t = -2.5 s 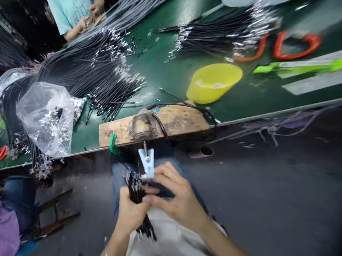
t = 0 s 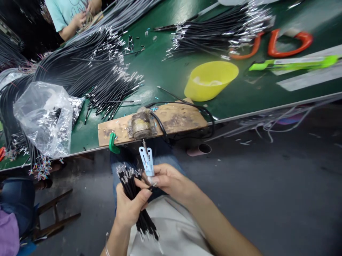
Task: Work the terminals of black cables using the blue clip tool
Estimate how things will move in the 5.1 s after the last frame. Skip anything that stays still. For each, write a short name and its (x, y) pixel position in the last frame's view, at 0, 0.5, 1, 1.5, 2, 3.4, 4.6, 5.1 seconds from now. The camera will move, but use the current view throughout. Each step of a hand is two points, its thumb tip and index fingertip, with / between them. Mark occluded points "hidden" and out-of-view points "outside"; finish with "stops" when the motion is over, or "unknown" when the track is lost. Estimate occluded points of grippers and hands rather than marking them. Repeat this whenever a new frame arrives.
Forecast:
bundle of black cables: (137, 199) (130, 191) (133, 199) (136, 203) (138, 209) (134, 206) (129, 190) (134, 198)
left hand: (148, 187)/(146, 191) (142, 180)/(139, 183) (148, 188)/(146, 187) (145, 186)/(144, 191) (141, 183)/(144, 194) (142, 184)/(144, 194) (147, 179)/(143, 181) (148, 187)/(153, 188)
right hand: (149, 178)/(151, 184) (146, 146)/(139, 161) (164, 157)/(159, 163) (151, 178)/(152, 192) (150, 180)/(144, 179) (149, 179)/(151, 186) (150, 143)/(135, 160) (150, 176)/(151, 177)

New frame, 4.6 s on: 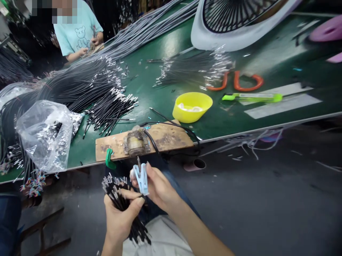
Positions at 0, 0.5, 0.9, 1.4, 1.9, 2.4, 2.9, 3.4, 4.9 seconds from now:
bundle of black cables: (125, 209) (130, 217) (133, 224) (134, 226) (136, 228) (130, 223) (125, 215) (130, 215) (136, 230)
left hand: (143, 197)/(139, 199) (144, 206)/(149, 207) (143, 205)/(140, 210) (141, 202)/(144, 214) (141, 201)/(145, 215) (143, 206)/(144, 216) (140, 205)/(134, 208) (143, 197)/(142, 203) (140, 202)/(144, 213)
right hand: (144, 161)/(131, 177) (146, 193)/(146, 195) (141, 195)/(147, 208) (144, 196)/(142, 201) (145, 200)/(144, 202) (146, 203)/(146, 209) (138, 165)/(137, 176) (148, 161)/(133, 170) (148, 194)/(143, 197)

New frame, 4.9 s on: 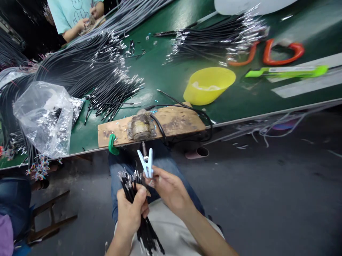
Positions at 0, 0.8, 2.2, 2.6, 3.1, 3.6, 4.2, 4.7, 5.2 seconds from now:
bundle of black cables: (138, 210) (134, 201) (137, 205) (139, 209) (139, 206) (133, 202) (132, 197) (133, 205) (139, 208)
left hand: (143, 185)/(146, 195) (150, 190)/(148, 191) (152, 189)/(151, 200) (141, 185)/(143, 195) (151, 189)/(144, 200) (148, 188)/(149, 190) (147, 182)/(147, 184) (146, 188)/(153, 189) (150, 194)/(144, 198)
right hand: (152, 177)/(146, 180) (151, 182)/(145, 184) (140, 181)/(141, 188) (145, 178)/(144, 188) (147, 177)/(148, 186) (145, 182)/(146, 186) (149, 144)/(138, 159) (148, 182)/(150, 188) (146, 178)/(151, 194)

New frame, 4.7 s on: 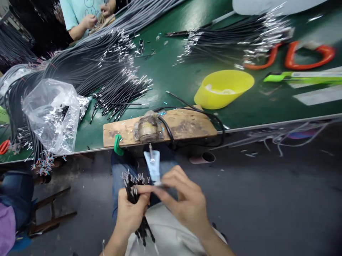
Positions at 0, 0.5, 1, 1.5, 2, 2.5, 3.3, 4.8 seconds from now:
bundle of black cables: (137, 206) (142, 210) (142, 211) (143, 214) (140, 205) (134, 201) (140, 206) (145, 209)
left hand: (150, 190)/(158, 192) (155, 196)/(148, 200) (152, 191)/(150, 201) (150, 191)/(150, 203) (159, 196)/(158, 200) (153, 193)/(148, 194) (155, 193)/(159, 205) (156, 191)/(152, 201)
right hand: (154, 185)/(156, 190) (152, 181)/(156, 197) (155, 181)/(158, 195) (151, 184)/(155, 193) (168, 189)/(159, 192) (157, 151)/(142, 159) (150, 186)/(152, 189) (159, 180)/(159, 188)

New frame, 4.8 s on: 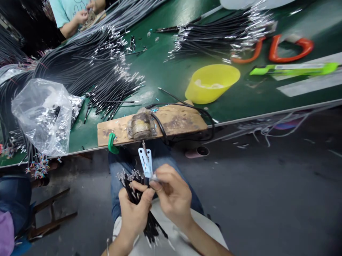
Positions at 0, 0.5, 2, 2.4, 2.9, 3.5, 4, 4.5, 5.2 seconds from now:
bundle of black cables: (140, 206) (130, 200) (135, 193) (133, 198) (131, 199) (136, 201) (134, 199) (129, 198) (127, 190)
left hand: (150, 188)/(147, 198) (147, 188)/(145, 191) (137, 178)/(141, 178) (146, 189)/(145, 190) (137, 185)/(142, 195) (141, 186)/(146, 195) (146, 188)/(146, 197) (149, 196)/(149, 199) (146, 182)/(146, 186)
right hand: (152, 177)/(153, 185) (148, 159)/(145, 167) (143, 189)/(138, 194) (141, 178)/(143, 185) (149, 177)/(149, 191) (144, 177)/(142, 186) (143, 180)/(147, 188) (151, 190)/(147, 190) (147, 144)/(141, 161)

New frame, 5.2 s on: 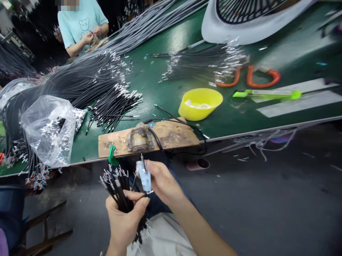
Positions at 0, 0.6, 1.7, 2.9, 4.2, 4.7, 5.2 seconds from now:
bundle of black cables: (127, 203) (133, 214) (134, 217) (133, 221) (133, 214) (124, 208) (127, 204)
left hand: (145, 195)/(145, 199) (146, 205)/(151, 211) (142, 203)/(146, 211) (138, 201)/(143, 212) (139, 199)/(141, 209) (144, 200)/(141, 204) (146, 196)/(146, 199)
right hand: (146, 158)/(140, 174) (143, 201)/(142, 204) (152, 192)/(150, 200) (152, 199)/(153, 205) (144, 196)/(145, 204) (139, 163)/(140, 173) (156, 159)/(142, 170)

